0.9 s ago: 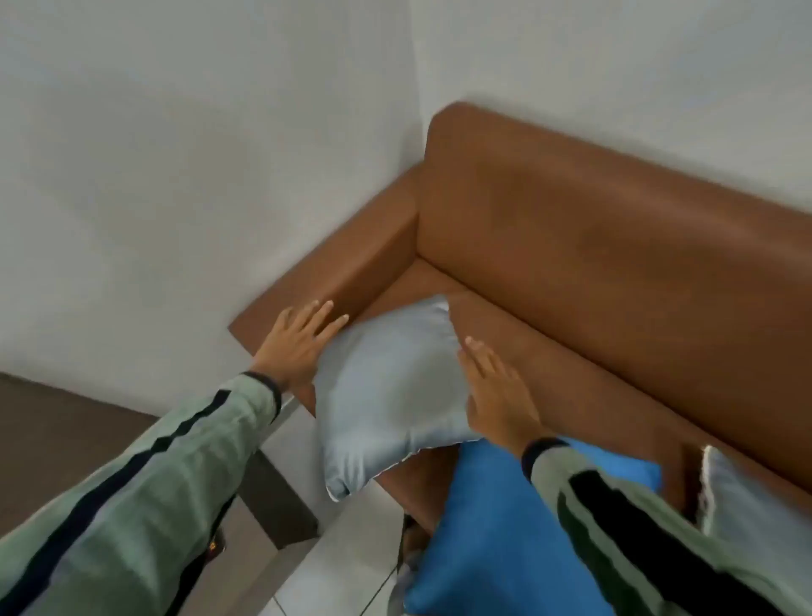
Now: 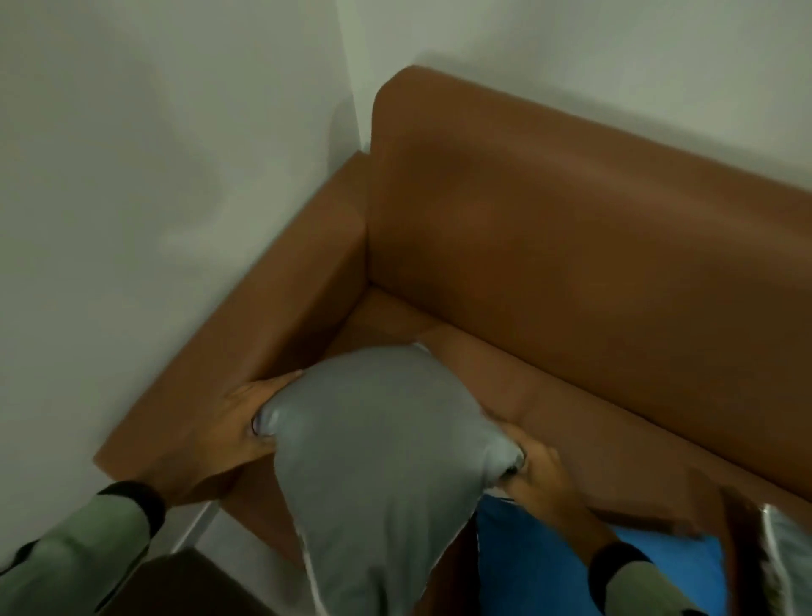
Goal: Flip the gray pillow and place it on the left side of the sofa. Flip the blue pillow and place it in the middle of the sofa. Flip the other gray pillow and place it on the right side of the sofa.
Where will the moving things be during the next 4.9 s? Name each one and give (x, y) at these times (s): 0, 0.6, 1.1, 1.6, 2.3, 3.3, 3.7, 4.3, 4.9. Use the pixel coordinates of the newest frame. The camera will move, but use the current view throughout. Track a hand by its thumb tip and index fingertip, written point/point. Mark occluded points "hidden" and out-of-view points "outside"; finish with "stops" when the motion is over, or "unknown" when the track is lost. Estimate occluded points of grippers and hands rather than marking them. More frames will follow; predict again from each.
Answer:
gray and cream floral pillow: (381, 457) (460, 299) (452, 312) (456, 319) stops
blue patterned pillow: (571, 572) (571, 572) (571, 572) (571, 572) (571, 572) (667, 442) (690, 442) (721, 418) (721, 418)
right hand: (491, 476)/(478, 437) (558, 329)/(547, 334) (520, 348)/(564, 312) (633, 585)/(643, 512) outside (773, 524)/outside (789, 511)/outside outside outside

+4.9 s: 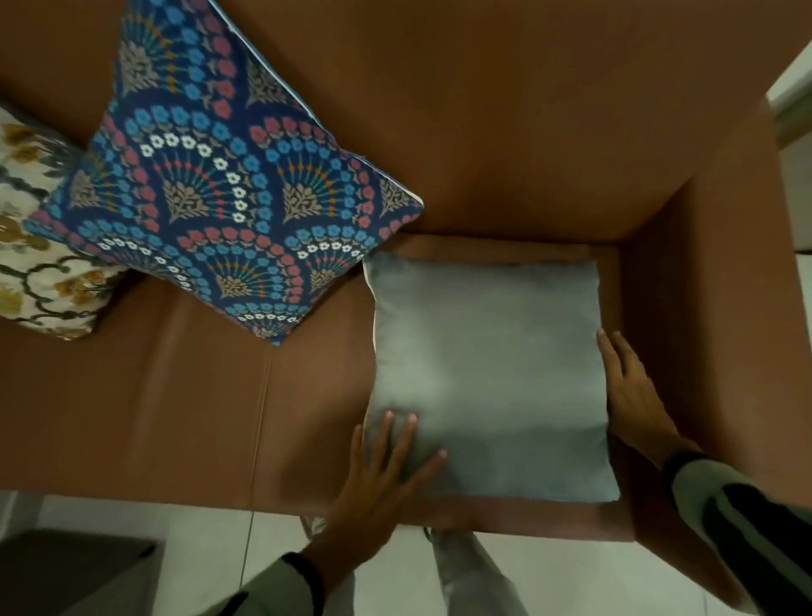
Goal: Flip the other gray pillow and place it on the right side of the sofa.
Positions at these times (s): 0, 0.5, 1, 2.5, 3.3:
blue patterned pillow: (222, 184) (222, 184) (222, 184) (222, 184) (193, 203)
gray and cream floral pillow: (488, 378) (391, 302) (423, 302) (550, 208) (550, 201)
right hand: (588, 409)/(600, 337) (397, 303)/(433, 225) (455, 251)/(451, 226) (665, 154)/(669, 180) (440, 219)/(450, 148)

